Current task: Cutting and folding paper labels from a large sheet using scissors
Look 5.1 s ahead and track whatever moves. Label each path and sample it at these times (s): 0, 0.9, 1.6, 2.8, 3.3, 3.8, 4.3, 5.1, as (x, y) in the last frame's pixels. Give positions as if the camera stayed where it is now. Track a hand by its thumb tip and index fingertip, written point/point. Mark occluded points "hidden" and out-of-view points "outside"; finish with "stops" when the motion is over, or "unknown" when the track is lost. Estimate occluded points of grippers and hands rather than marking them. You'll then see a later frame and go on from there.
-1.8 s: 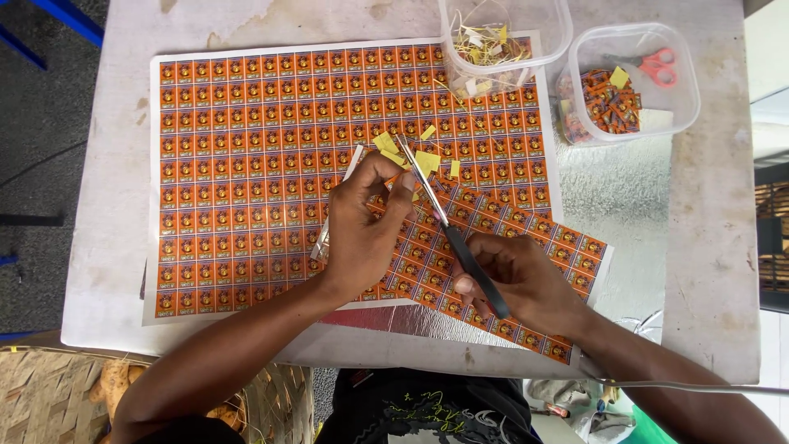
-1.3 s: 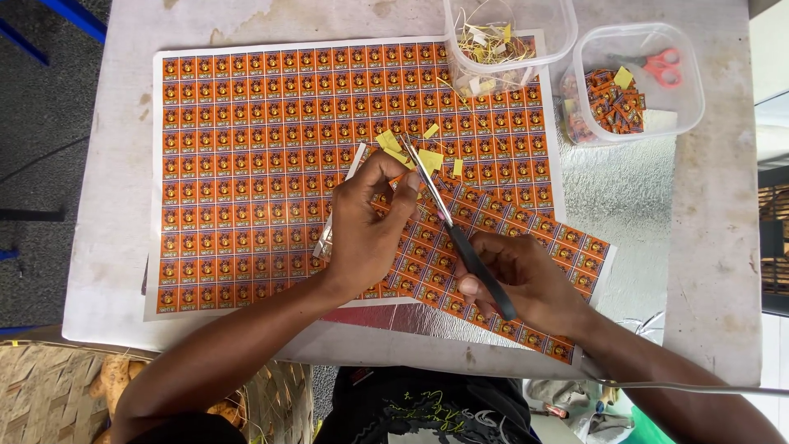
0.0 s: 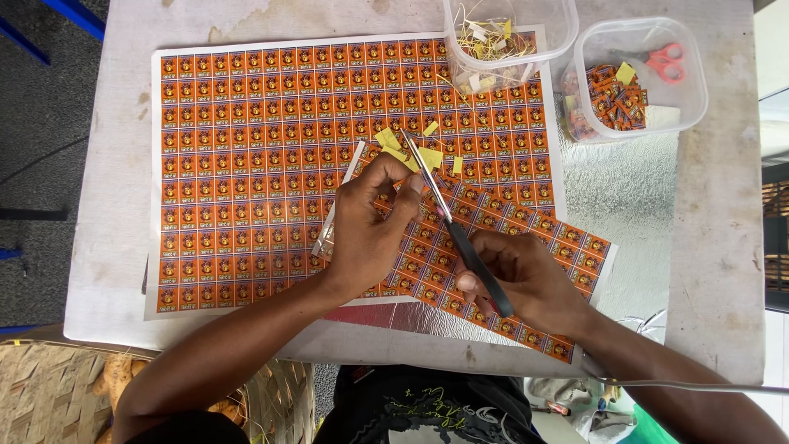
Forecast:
black and pink scissors: (450, 224) (501, 188) (544, 173) (528, 167) stops
orange label with yellow back: (413, 179) (398, 155) (475, 220) stops
orange label with yellow back: hidden hidden hidden hidden hidden (440, 202) (437, 209) (460, 193)
left hand: (414, 180)/(416, 199) (397, 163)/(404, 167) (440, 194)/(442, 195) (411, 204)/(402, 186) (401, 197)/(407, 194) (429, 210)/(429, 202) (423, 215)/(426, 203) (447, 203)/(450, 200)
right hand: (459, 279)/(460, 285) (489, 244)/(484, 226) (497, 229)/(507, 207) (527, 203)/(521, 191) (483, 224)/(480, 222) (453, 220)/(448, 196) (447, 218)/(442, 199) (465, 199)/(467, 203)

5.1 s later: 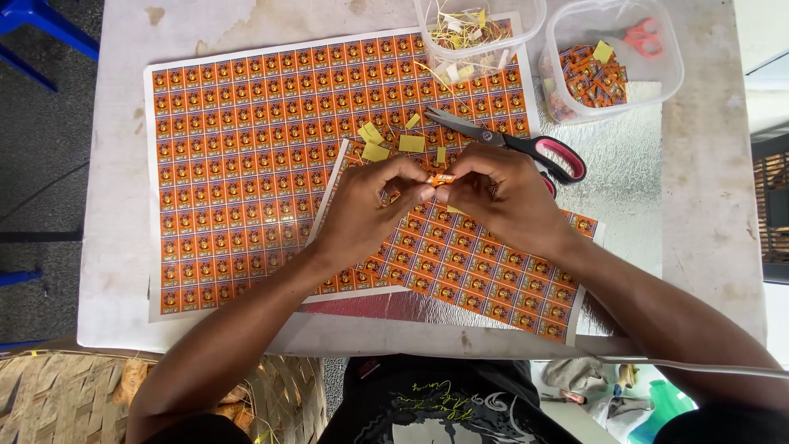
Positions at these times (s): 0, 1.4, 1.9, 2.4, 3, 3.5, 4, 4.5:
orange label with yellow back: (455, 208) (455, 210) (459, 212) (447, 177) (436, 192) (453, 176) stops
orange label with yellow back: (440, 180) (418, 171) (422, 177) (424, 182) (435, 194) (454, 178) stops
left hand: (428, 191)/(431, 188) (407, 176)/(407, 178) (411, 175)/(411, 182) (414, 187)/(414, 190) (424, 202)/(428, 203) (402, 162)/(406, 160) (389, 205)/(391, 195) (392, 206)/(398, 194)
right hand: (446, 186)/(448, 189) (469, 208)/(436, 206) (465, 213)/(443, 211) (463, 187)/(448, 149) (465, 185)/(448, 200) (467, 177)/(459, 158) (455, 177)/(448, 165) (458, 176)/(447, 167)

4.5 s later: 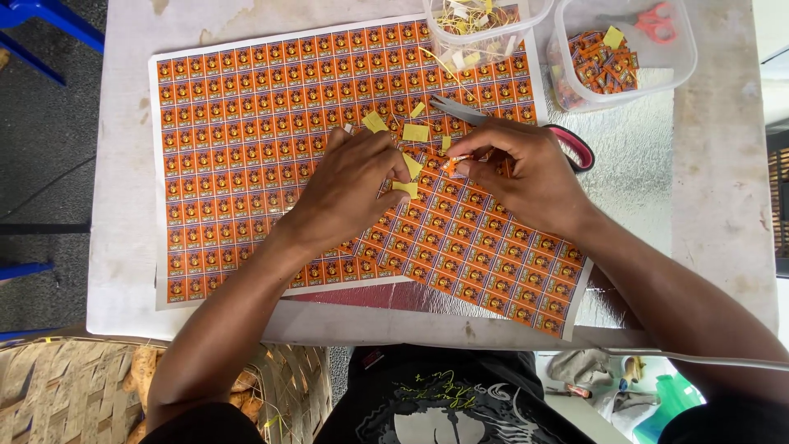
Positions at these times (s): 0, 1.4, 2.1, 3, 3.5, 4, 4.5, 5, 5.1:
orange label with yellow back: (456, 166) (448, 184) (616, 27) hidden hidden hidden hidden hidden hidden
orange label with yellow back: (456, 168) (448, 185) (616, 29) hidden hidden hidden hidden hidden hidden
orange label with yellow back: (415, 133) (415, 133) (415, 133) (415, 133) (411, 131) (447, 75) (639, 24) hidden hidden
orange label with yellow back: (406, 189) (406, 165) (406, 165) (410, 172) (408, 176) (412, 171) (407, 181) (417, 168) (420, 166)
left hand: (396, 196)/(402, 184) (454, 219)/(440, 219) (397, 136)/(399, 134) (410, 189)/(401, 171) (401, 181)/(404, 166) (413, 184)/(421, 156) (413, 186)/(405, 178) (408, 169)/(411, 175) (405, 168)/(408, 171)
right hand: (463, 165)/(451, 156) (455, 180)/(452, 165) (635, 13)/(648, 15) (436, 154)/(429, 138) (420, 140)/(412, 123) (459, 73)/(450, 64) (650, 18)/(634, 24) (484, 151)/(458, 129) (437, 174)/(422, 156)

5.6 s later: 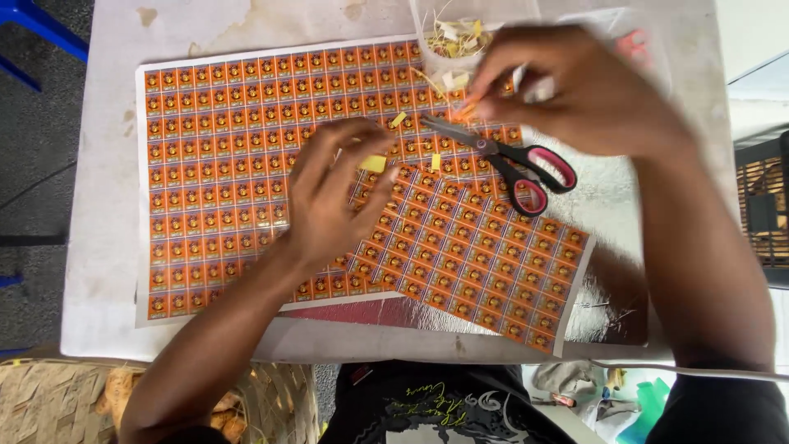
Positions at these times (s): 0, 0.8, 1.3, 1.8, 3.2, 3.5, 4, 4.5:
smaller orange label sheet: (446, 245) (446, 245) (446, 245) (446, 245) (446, 245) (446, 245) (446, 245) (464, 266)
orange label with yellow back: (365, 138) (365, 138) (388, 148) (401, 127) (389, 152) (387, 166) (482, 83) hidden
orange label with yellow back: (374, 163) (374, 163) (368, 169) (364, 180) (377, 159) (377, 174) (478, 87) hidden
left hand: (395, 162)/(386, 137) (370, 164)/(360, 134) (369, 173)/(362, 154) (364, 170)/(359, 172) (379, 157)/(370, 164) (381, 161)/(376, 177) (385, 163)/(369, 150) (379, 240)/(367, 191)
right hand: (475, 111)/(471, 102) (476, 119)/(470, 99) (398, 149)/(386, 137) (411, 132)/(414, 128) (399, 152)/(398, 141) (391, 167)/(381, 151) (493, 76)/(487, 77) (554, 92)/(547, 53)

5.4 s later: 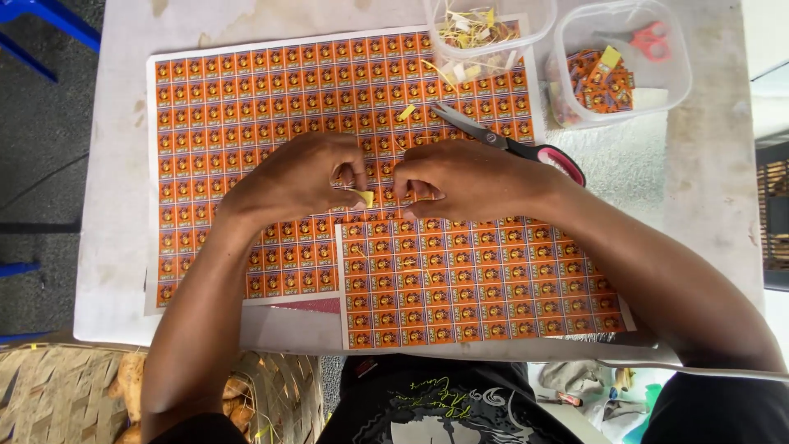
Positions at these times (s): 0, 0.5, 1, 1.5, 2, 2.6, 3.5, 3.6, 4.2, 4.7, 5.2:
smaller orange label sheet: (481, 275) (480, 279) (480, 279) (471, 263) stops
orange label with yellow back: (364, 197) (396, 150) (523, 72) (628, 51) hidden hidden hidden hidden hidden hidden hidden
thin paper trimming strip: (425, 171) (425, 171) (425, 171) (425, 171) (425, 171) (427, 168) (376, 153) (373, 126) (411, 151) (403, 145) (383, 129)
left hand: (355, 201)/(363, 187) (377, 155)/(384, 163) (406, 185)/(390, 171) (404, 213)/(396, 205) (405, 181)/(394, 161) (385, 161)/(392, 164) (353, 159)/(346, 159) (325, 131)/(321, 130) (395, 171)/(408, 174) (393, 153)/(404, 152) (376, 136)/(387, 135)
right hand: (405, 214)/(404, 202) (418, 150)/(398, 134) (538, 68)/(524, 66) (632, 45)/(627, 45) (485, 156)/(502, 143) (491, 145)/(490, 133) (393, 143)/(368, 84) (403, 136)/(391, 149) (427, 123)/(420, 130) (413, 128)/(405, 124) (406, 138)/(386, 127)

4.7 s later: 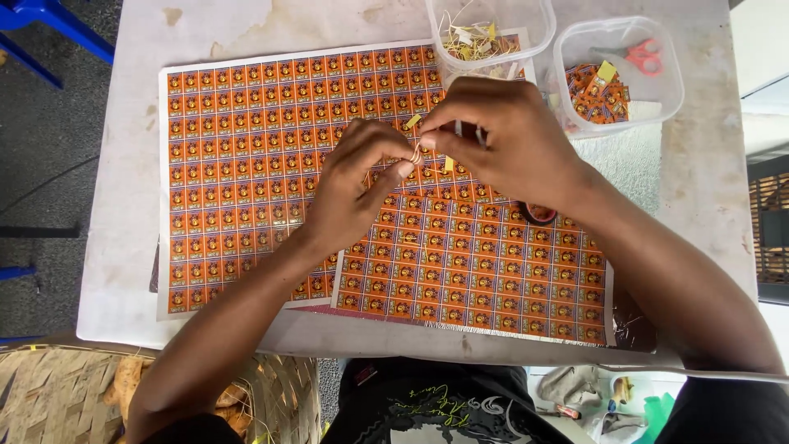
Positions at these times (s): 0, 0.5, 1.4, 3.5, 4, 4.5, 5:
thin paper trimming strip: (417, 150) (397, 136) hidden hidden hidden hidden hidden
left hand: (404, 159)/(415, 158) (389, 143)/(399, 141) (378, 132)/(379, 133) (364, 163)/(366, 156) (364, 159)/(366, 155) (354, 148)/(362, 145) (361, 202)/(368, 176)
right hand: (424, 135)/(417, 130) (416, 145)/(398, 134) (476, 67)/(468, 48) unknown

